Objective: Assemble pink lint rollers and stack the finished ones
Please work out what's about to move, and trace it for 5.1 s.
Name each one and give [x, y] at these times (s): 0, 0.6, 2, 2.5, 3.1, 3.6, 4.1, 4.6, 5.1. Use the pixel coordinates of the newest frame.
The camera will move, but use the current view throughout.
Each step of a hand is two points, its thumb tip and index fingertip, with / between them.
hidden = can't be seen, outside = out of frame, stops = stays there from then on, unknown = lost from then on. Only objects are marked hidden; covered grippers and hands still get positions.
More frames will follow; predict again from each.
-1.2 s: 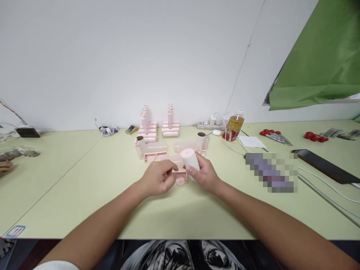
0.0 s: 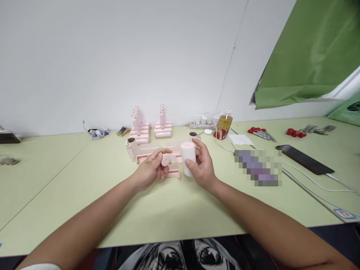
white lint roll: [188, 158] [183, 158] [182, 159] [172, 170] [157, 164] [156, 164] [164, 175] [164, 177] [164, 179]
pink roller bracket: [170, 174] [170, 174] [170, 174] [170, 174] [170, 174] [166, 188] [174, 192] [173, 189] [174, 186]
left hand: [163, 153]/[170, 153] [161, 161]/[157, 166] [165, 173]/[160, 154] [171, 182]/[171, 160] [163, 168]/[151, 148] [161, 166]/[156, 149] [169, 175]/[168, 161] [168, 180]/[172, 160] [170, 191]/[180, 170]
right hand: [185, 160]/[192, 141] [183, 161]/[192, 154] [184, 159]/[188, 155] [176, 176]/[175, 158] [180, 182]/[175, 178] [181, 179]/[176, 178] [174, 170]/[178, 172] [173, 164]/[178, 172] [172, 171]/[172, 178]

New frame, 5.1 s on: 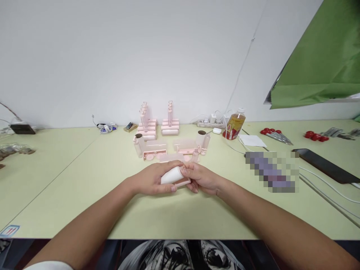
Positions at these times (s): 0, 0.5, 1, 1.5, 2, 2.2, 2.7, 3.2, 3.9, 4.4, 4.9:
white lint roll: [172, 176] [173, 175] [172, 174] [171, 169] [165, 159] [160, 159] [156, 158] [159, 163] [162, 164] [165, 165] [150, 154]
pink roller bracket: [181, 184] [183, 173] [181, 171] [180, 167] [172, 158] [166, 161] [164, 158] [167, 165] [169, 167] [173, 168] [158, 153]
clear pink roller handle with loop: [195, 156] [195, 156] [195, 156] [195, 156] [195, 162] [194, 161] [194, 162] [182, 167] [182, 169] [183, 169] [177, 152]
left hand: [178, 189]/[188, 168] [176, 182]/[187, 169] [174, 180]/[183, 167] [173, 176]/[177, 158] [168, 163]/[167, 147] [160, 154]/[160, 143] [161, 154]/[160, 146] [164, 160]/[166, 152] [169, 165]/[169, 154] [174, 170]/[171, 155] [159, 152]/[154, 143]
right hand: [180, 169]/[179, 176] [179, 174]/[182, 175] [177, 175]/[183, 171] [177, 174]/[175, 163] [199, 152]/[200, 147] [198, 151]/[199, 142] [192, 155]/[192, 155] [181, 175]/[175, 162] [183, 174]/[177, 166] [181, 177]/[174, 167] [190, 169]/[196, 169]

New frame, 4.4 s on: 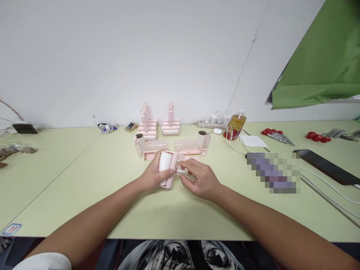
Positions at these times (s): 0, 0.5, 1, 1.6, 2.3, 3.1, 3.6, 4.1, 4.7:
white lint roll: [165, 166] [150, 154] [153, 158] [157, 160] [159, 163] [165, 154] [169, 164] [174, 148] hidden
pink roller bracket: [173, 168] [159, 154] [161, 158] [165, 161] [167, 164] [175, 155] [180, 162] [184, 148] [177, 145]
clear pink roller handle with loop: [183, 170] [177, 152] [182, 156] [186, 163] [187, 163] [196, 156] [202, 159] [206, 150] [199, 147]
translucent roller cover: [176, 162] [176, 162] [176, 162] hidden hidden hidden hidden [160, 149] [167, 146]
left hand: [174, 170]/[171, 155] [159, 152]/[154, 143] [162, 156]/[159, 145] [166, 159]/[164, 149] [168, 163]/[165, 151] [171, 170]/[172, 164] [169, 164]/[168, 161] [162, 158]/[164, 155] [155, 147]/[170, 159]
right hand: [181, 177]/[174, 167] [190, 169]/[196, 169] [198, 149]/[200, 155] [198, 156]/[186, 157] [199, 157]/[193, 153] [212, 148]/[204, 148] [223, 142]/[210, 148] [227, 138]/[215, 141] [218, 138]/[214, 147]

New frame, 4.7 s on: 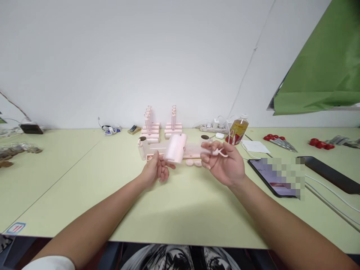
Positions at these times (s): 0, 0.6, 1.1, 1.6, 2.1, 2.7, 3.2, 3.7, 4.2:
clear pink roller handle with loop: [202, 151] hidden hidden hidden [168, 124] stops
white lint roll: [144, 146] [144, 146] [144, 146] [145, 142] [185, 152] [189, 179] stops
round pink end cap: hidden [163, 159] [163, 159] [163, 159] [167, 160] [172, 161] [172, 166] [174, 167] [179, 168]
left hand: [159, 149]/[173, 162] [186, 187]/[187, 183] [186, 190]/[187, 184] [183, 184]/[186, 181] [166, 168]/[165, 168] [171, 162]/[175, 158] [174, 163]/[172, 165] [176, 166]/[175, 167] [179, 170]/[179, 168]
right hand: [222, 142]/[218, 151] [172, 120]/[175, 116] [169, 120]/[172, 110] [148, 140]/[148, 140] [190, 143]/[195, 135] [182, 169]/[183, 161] [182, 171]/[182, 163] stops

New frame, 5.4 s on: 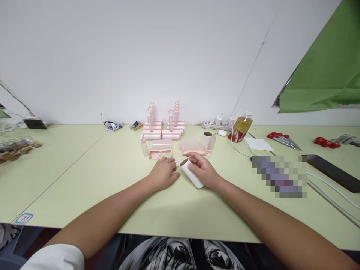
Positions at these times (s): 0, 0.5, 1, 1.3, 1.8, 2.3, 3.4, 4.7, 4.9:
white lint roll: [192, 174] [193, 178] [191, 176] [191, 177] [191, 176] [193, 172] [191, 174] [198, 165] [199, 164]
round pink end cap: [178, 163] [179, 169] [181, 164] [183, 165] [184, 163] [187, 159] [186, 162] hidden hidden
left hand: [179, 174]/[176, 174] [179, 171]/[181, 172] [182, 165]/[182, 163] [182, 167]/[181, 164] [179, 161]/[179, 157] [174, 170]/[181, 154] [168, 168]/[166, 162] [179, 174]/[182, 167] [180, 175]/[182, 164]
right hand: [187, 166]/[185, 156] [185, 173]/[180, 162] [184, 170]/[180, 160] [184, 169]/[179, 161] [186, 165]/[182, 160] [189, 161]/[188, 153] [188, 164]/[185, 156] [200, 150]/[198, 152] [201, 150]/[199, 152]

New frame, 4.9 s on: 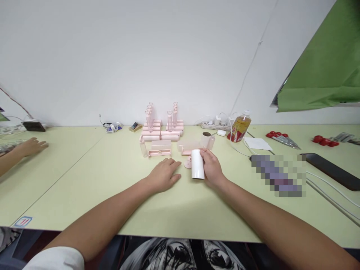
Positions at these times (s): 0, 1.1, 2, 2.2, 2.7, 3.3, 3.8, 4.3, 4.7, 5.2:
white lint roll: [197, 164] [189, 156] [187, 159] [189, 157] [191, 157] [188, 164] [186, 166] [183, 163] [184, 163] [178, 170]
pink roller bracket: [160, 153] [160, 153] [160, 153] [160, 153] [160, 153] [160, 153] [161, 153] [163, 165] [166, 169] [170, 169]
left hand: [180, 175]/[181, 165] [175, 161]/[175, 153] [180, 170]/[174, 149] [177, 165]/[162, 140] [172, 164]/[174, 150] [170, 168]/[167, 160] [167, 165]/[164, 154] [165, 162]/[160, 163] [170, 157]/[170, 153] [171, 152]/[174, 151]
right hand: [199, 150]/[198, 152] [200, 154]/[197, 149] [193, 155]/[190, 156] [195, 154]/[191, 154] [197, 153]/[195, 152] [192, 153]/[194, 154] [184, 167]/[184, 157] [182, 173]/[185, 151] [184, 168]/[187, 154] [176, 176]/[182, 156]

